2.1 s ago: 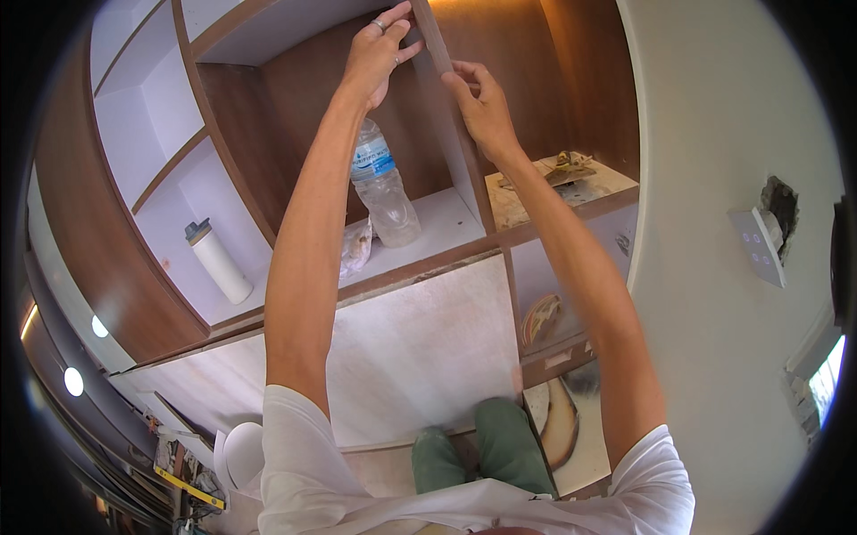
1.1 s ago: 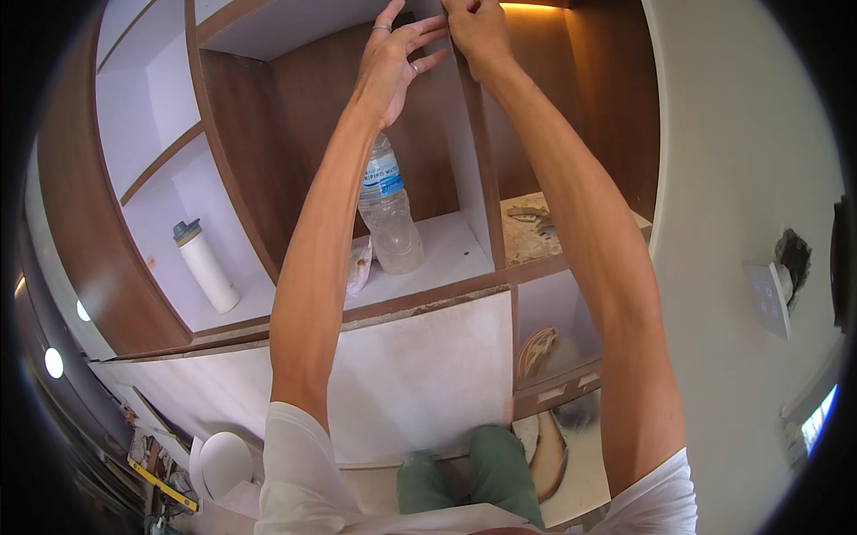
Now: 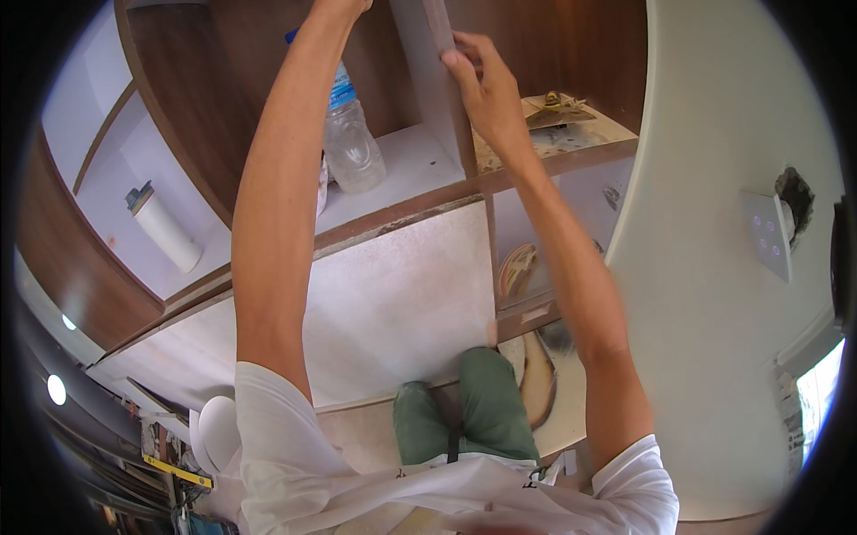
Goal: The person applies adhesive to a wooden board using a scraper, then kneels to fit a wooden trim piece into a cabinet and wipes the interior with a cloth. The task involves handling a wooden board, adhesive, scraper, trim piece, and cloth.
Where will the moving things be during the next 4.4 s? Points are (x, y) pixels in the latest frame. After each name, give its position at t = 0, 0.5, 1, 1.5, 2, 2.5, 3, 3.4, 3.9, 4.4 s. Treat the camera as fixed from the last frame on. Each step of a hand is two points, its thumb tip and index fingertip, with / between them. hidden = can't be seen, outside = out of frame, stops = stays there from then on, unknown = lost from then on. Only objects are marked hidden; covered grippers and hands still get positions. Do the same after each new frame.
crumpled white cloth: (323, 187) (323, 187) (310, 177) (338, 269) (470, 165) (434, 85) (439, 138) (446, 136) (433, 62) (441, 1)
right hand: (449, 56)/(453, 45) (475, 42)/(476, 44) (441, 214)/(442, 208) (347, 270)/(358, 216) (481, 105)/(487, 114) (449, 11)/(460, 17) (450, 42)/(462, 50) (452, 48)/(462, 58) outside outside

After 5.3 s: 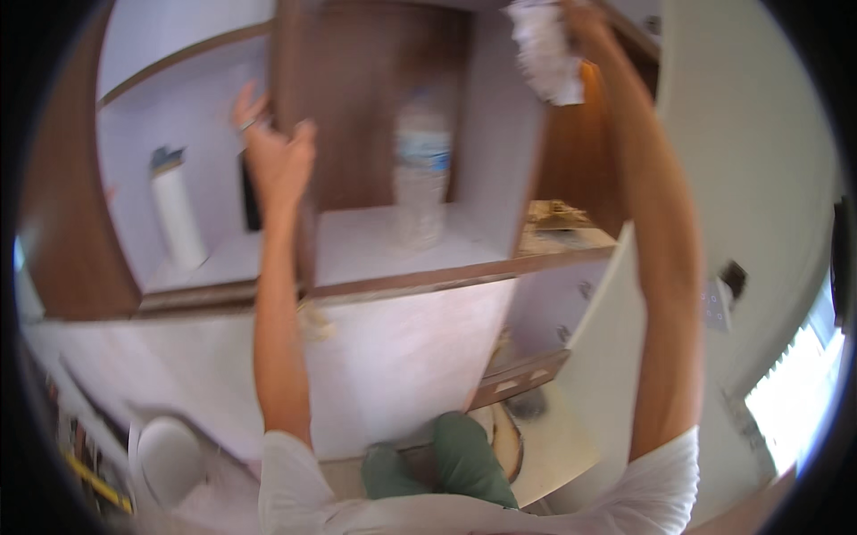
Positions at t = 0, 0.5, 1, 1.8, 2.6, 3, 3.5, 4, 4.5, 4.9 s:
crumpled white cloth: (546, 51) (557, 75) (567, 100) (542, 127) (559, 75) (545, 93) (550, 90) (550, 81) (548, 63) (530, 99)
left hand: (310, 118)/(256, 85) (331, 128)/(275, 99) (327, 97)/(278, 67) (315, 116)/(265, 80) (317, 118)/(262, 81) (310, 118)/(258, 81) (314, 118)/(264, 83) (311, 116)/(272, 80) stops

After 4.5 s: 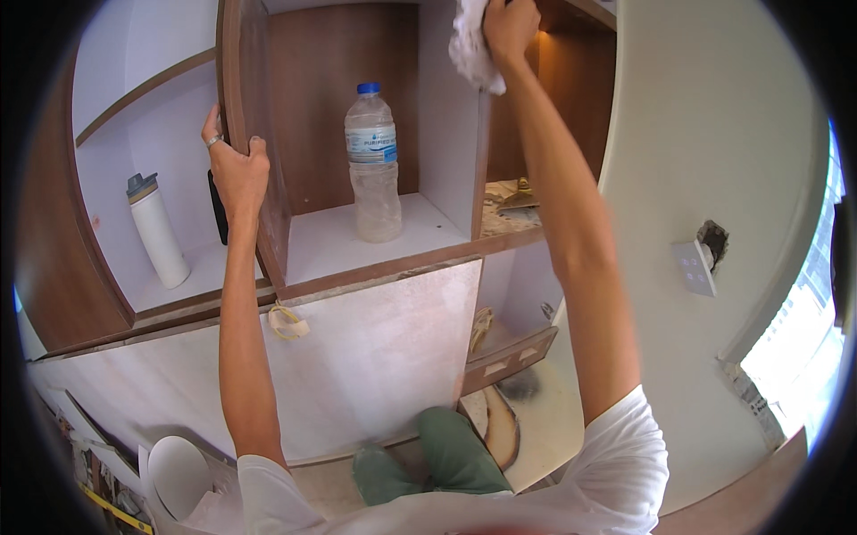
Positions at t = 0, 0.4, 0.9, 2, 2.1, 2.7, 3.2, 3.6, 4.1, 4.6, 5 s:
crumpled white cloth: (474, 47) (459, 85) (467, 66) (475, 225) (473, 217) (529, 278) (470, 244) (456, 248) (476, 248) (467, 236) (486, 247)
left hand: (253, 138)/(216, 109) (256, 139)/(220, 111) (254, 140)/(218, 113) (254, 137)/(217, 115) (255, 137)/(217, 116) (254, 153)/(220, 137) (237, 189)/(209, 192) (246, 189)/(221, 197) (237, 212)/(218, 218) (241, 205)/(211, 215) (233, 211)/(220, 232)
right hand: outside (465, 43)/(497, 31) (483, 10)/(495, 6) (480, 186)/(484, 171) (479, 173)/(485, 160) (534, 255)/(534, 254) (471, 215)/(473, 216) (467, 222)/(469, 229) (476, 219)/(478, 229) (476, 208)/(479, 216) (480, 217)/(480, 228)

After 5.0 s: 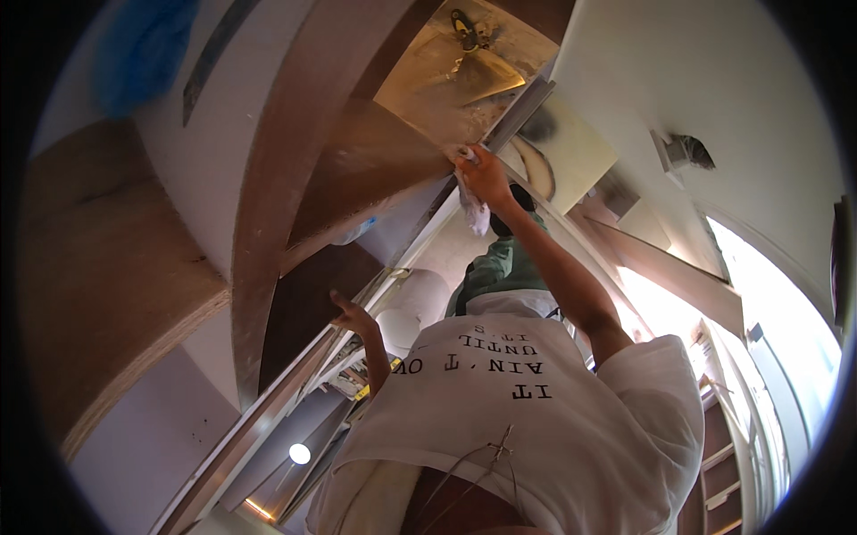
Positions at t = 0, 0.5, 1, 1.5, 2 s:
crumpled white cloth: (471, 198) (423, 201) (402, 211) (414, 204) (392, 219)
right hand: (451, 163)/(454, 155) (411, 192)/(403, 177) (384, 214)/(375, 187) (405, 198)/(402, 183) (380, 234)/(375, 226)

